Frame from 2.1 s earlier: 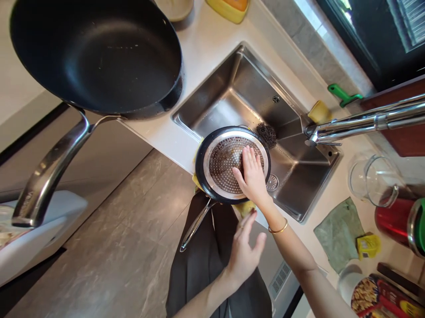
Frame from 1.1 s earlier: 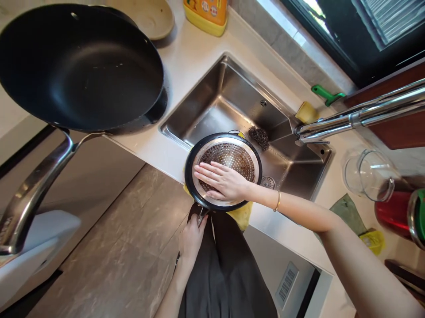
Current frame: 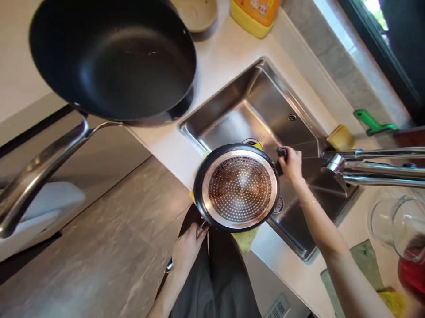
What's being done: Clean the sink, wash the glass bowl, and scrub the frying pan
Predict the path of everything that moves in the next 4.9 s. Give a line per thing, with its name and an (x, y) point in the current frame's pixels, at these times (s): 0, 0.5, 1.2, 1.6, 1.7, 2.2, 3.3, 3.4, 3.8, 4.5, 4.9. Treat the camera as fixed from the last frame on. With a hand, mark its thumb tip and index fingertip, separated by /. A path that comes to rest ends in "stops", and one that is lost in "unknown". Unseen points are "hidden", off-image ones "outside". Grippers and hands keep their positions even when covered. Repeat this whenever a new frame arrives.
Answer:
steel wool scrubber: (282, 158) (233, 191) (234, 183) (231, 178) (235, 193) (254, 180) (248, 191) (251, 188) (262, 191) (252, 199) (247, 195)
right hand: (282, 157)/(281, 149) (224, 213)/(214, 192) (225, 195)/(218, 182) (219, 181)/(220, 172) (218, 188)/(215, 182) (226, 184)/(217, 179) (221, 190)/(216, 185) (221, 187)/(216, 182) (228, 188)/(222, 181) (216, 204)/(211, 197) (212, 206)/(207, 199)

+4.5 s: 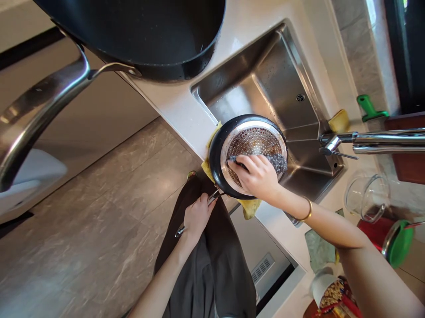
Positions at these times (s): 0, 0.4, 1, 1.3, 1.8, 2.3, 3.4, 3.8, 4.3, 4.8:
steel wool scrubber: (274, 164) (269, 161) (270, 173) (270, 175) (270, 167) (250, 161) (265, 136) (269, 136) (267, 145) (272, 137)
right hand: (236, 170)/(229, 164) (231, 172)/(226, 166) (231, 176)/(224, 168) (230, 174)/(223, 166) (231, 173)/(225, 166) (226, 169)/(228, 158) (229, 159)/(225, 157) (229, 157)/(225, 157) (231, 156)/(226, 156) (233, 151)/(228, 151)

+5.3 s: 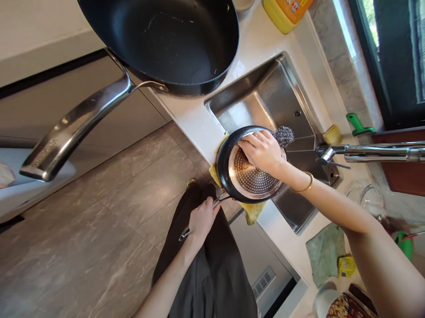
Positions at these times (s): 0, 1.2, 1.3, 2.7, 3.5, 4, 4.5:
steel wool scrubber: (281, 137) (279, 142) (273, 147) (274, 151) (272, 154) (273, 159) (273, 172)
right hand: (241, 154)/(237, 153) (239, 155)/(235, 154) (236, 158)/(232, 158) (239, 159)/(235, 158) (236, 172)/(233, 172) (237, 178)/(233, 176) (239, 186)/(236, 184)

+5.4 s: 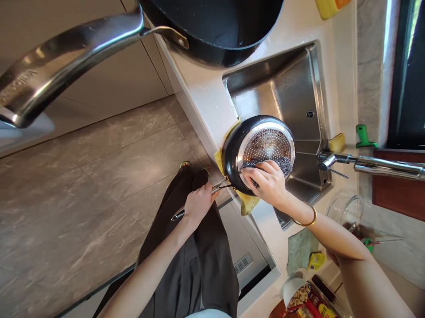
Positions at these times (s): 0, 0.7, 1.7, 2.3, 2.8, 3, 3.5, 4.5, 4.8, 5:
steel wool scrubber: (276, 166) (310, 145) (288, 163) (281, 168) (278, 173) (279, 184) (277, 182) (277, 186) (278, 184) (280, 193)
right hand: (246, 175)/(245, 176) (331, 146)/(336, 126) (252, 168)/(253, 162) (244, 175)/(243, 173) stops

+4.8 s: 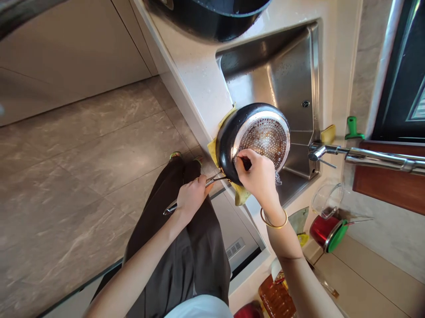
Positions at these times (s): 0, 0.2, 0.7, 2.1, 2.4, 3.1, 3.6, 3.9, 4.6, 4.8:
small black frying pan with dotted steel base: (254, 144) (254, 146) (253, 145) (247, 147) (248, 148) (250, 148) (249, 147) (248, 147) (243, 147) (241, 145)
steel wool scrubber: (274, 177) (276, 186) (276, 175) (293, 150) (298, 144) (289, 160) (294, 148) (299, 149) (304, 186) (304, 176)
right hand: (242, 164)/(238, 165) (242, 166)/(238, 167) (241, 164)/(237, 166) (255, 134)/(253, 138) (256, 130)/(254, 134) (250, 137)/(250, 140) (255, 137)/(254, 140) (259, 132)/(258, 136) (270, 165)/(270, 168) (275, 161)/(273, 165)

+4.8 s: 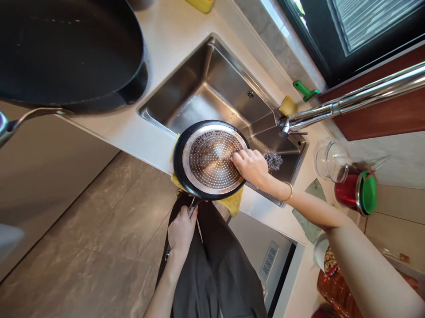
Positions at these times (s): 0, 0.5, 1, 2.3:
steel wool scrubber: (271, 161) (273, 164) (267, 184) (261, 197)
right hand: (238, 162)/(242, 164) (237, 163)/(239, 159) (238, 190)/(239, 188) (233, 190)/(235, 193)

